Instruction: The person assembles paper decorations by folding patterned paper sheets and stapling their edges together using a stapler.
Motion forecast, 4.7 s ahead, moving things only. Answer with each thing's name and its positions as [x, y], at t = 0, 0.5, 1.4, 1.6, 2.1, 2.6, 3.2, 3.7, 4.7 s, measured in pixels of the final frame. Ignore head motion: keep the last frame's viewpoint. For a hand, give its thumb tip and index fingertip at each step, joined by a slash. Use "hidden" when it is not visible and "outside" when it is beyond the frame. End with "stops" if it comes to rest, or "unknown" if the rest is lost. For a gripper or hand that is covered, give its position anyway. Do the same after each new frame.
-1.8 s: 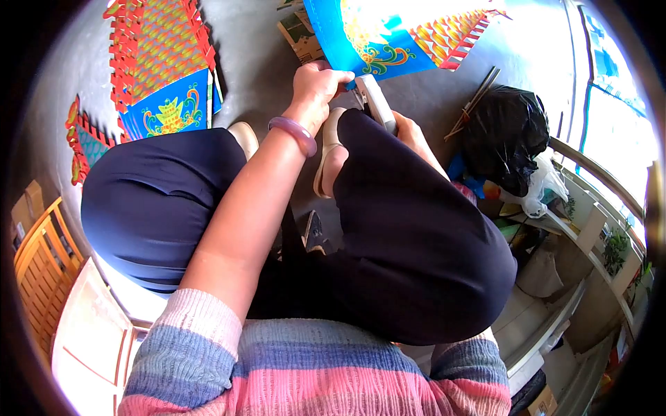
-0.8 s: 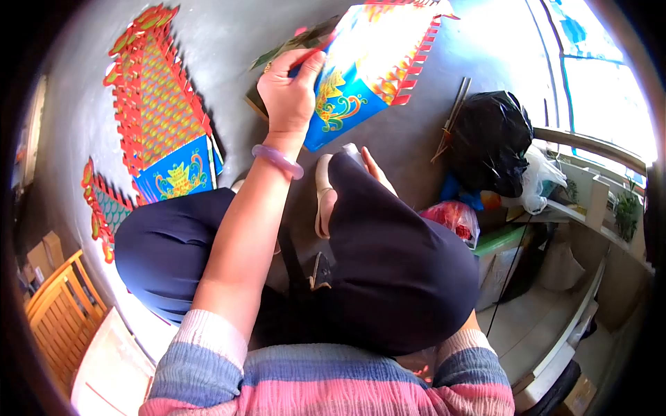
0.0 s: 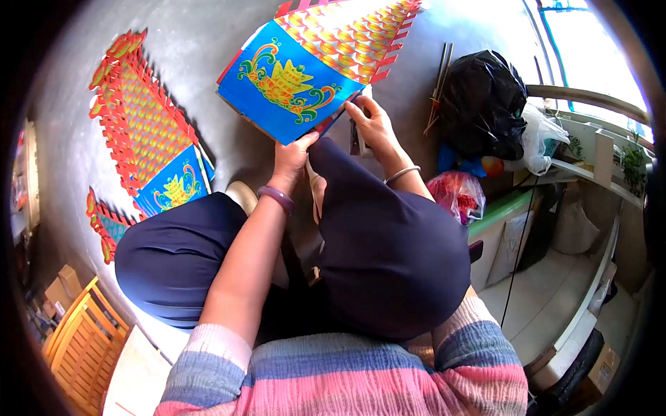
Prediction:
blue and red-gold patterned paper decoration: [317, 60] [315, 62] [308, 67] [307, 66] [300, 69] [301, 71] [303, 73] [306, 63] [313, 60]
white stapler: [359, 133] [359, 133] [359, 133] [359, 133] [370, 115] [332, 134] [334, 133] [332, 143] [356, 132]
left hand: [316, 132]/[314, 121] [275, 121]/[274, 112] [297, 125]/[299, 132] [298, 122]/[290, 122] [296, 122]/[288, 120] [297, 120]/[288, 119] [297, 119]/[290, 117] [247, 88]/[249, 89] [315, 122]/[314, 117]
right hand: [347, 104]/[349, 104] [346, 114]/[351, 113] [333, 105]/[325, 101] [332, 101]/[327, 98] [349, 147]/[359, 120] [331, 167]/[333, 155] [337, 162]/[337, 153] [343, 170]/[341, 164] [342, 102]/[346, 104]

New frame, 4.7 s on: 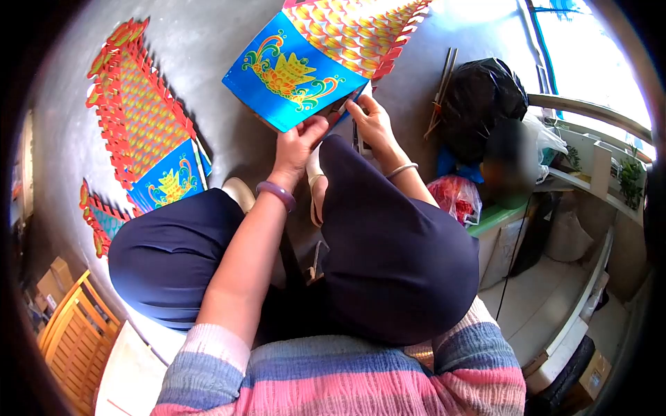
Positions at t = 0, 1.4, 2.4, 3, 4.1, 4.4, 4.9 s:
blue and red-gold patterned paper decoration: [321, 57] [315, 63] [317, 61] [319, 62] [327, 37] [286, 57] [84, 259]
white stapler: [360, 133] [360, 112] [328, 131] [329, 131] hidden hidden hidden
left hand: [320, 121]/[318, 116] [305, 117]/[297, 116] [304, 117]/[301, 114] [304, 115]/[300, 112] [301, 113]/[304, 95] [251, 111]/[278, 76] unknown
right hand: [347, 102]/[351, 104] [340, 116]/[371, 93] [328, 158]/[334, 151] [331, 157]/[335, 149] [395, 46]/[381, 55] outside/[375, 13] [231, 285]/[171, 132]

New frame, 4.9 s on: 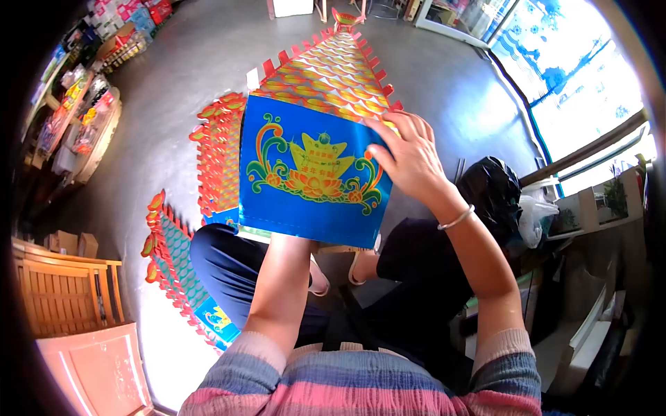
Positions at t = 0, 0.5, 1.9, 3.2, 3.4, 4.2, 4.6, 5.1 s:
blue and red-gold patterned paper decoration: [317, 140] [334, 161] [354, 203] [350, 204] [354, 203] [324, 175] [319, 177] [347, 155]
right hand: [373, 148]/[375, 123] [353, 113]/[366, 63] [295, 171]/[327, 93] [357, 147]/[379, 102] [335, 187]/[349, 133] [413, 164]/[410, 155] [418, 172]/[412, 163] [440, 159]/[432, 160]

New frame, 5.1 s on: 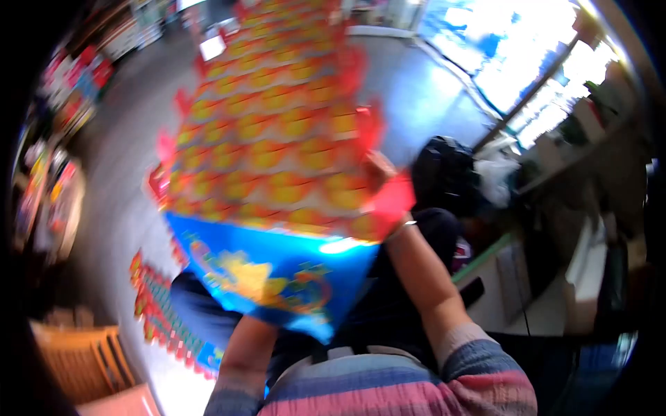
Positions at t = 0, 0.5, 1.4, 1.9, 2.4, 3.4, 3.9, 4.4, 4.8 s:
blue and red-gold patterned paper decoration: [281, 172] [288, 88] [233, 98] [243, 136] [262, 159] [160, 138] [186, 166] [87, 201] [185, 254]
right hand: [367, 150]/[359, 153] [382, 135]/[381, 127] [379, 147]/[379, 119] [388, 146]/[373, 127] [353, 150]/[344, 153] [349, 169]/[341, 154] [296, 102]/[282, 107] [406, 134]/[395, 135] [431, 213]/[427, 216]

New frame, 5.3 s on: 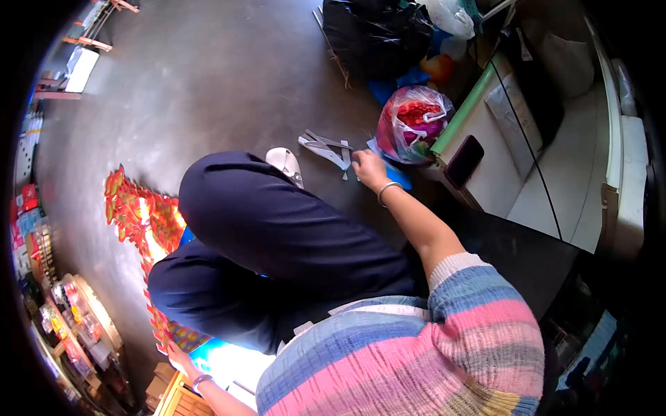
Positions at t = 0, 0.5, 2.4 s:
blue and red-gold patterned paper decoration: [166, 270] [151, 292] [189, 315]
left hand: [169, 340]/[167, 340] [130, 335]/[128, 329] [183, 331]/[184, 329]
right hand: [353, 164]/[355, 155] [354, 117]/[346, 106] [463, 125]/[453, 126]

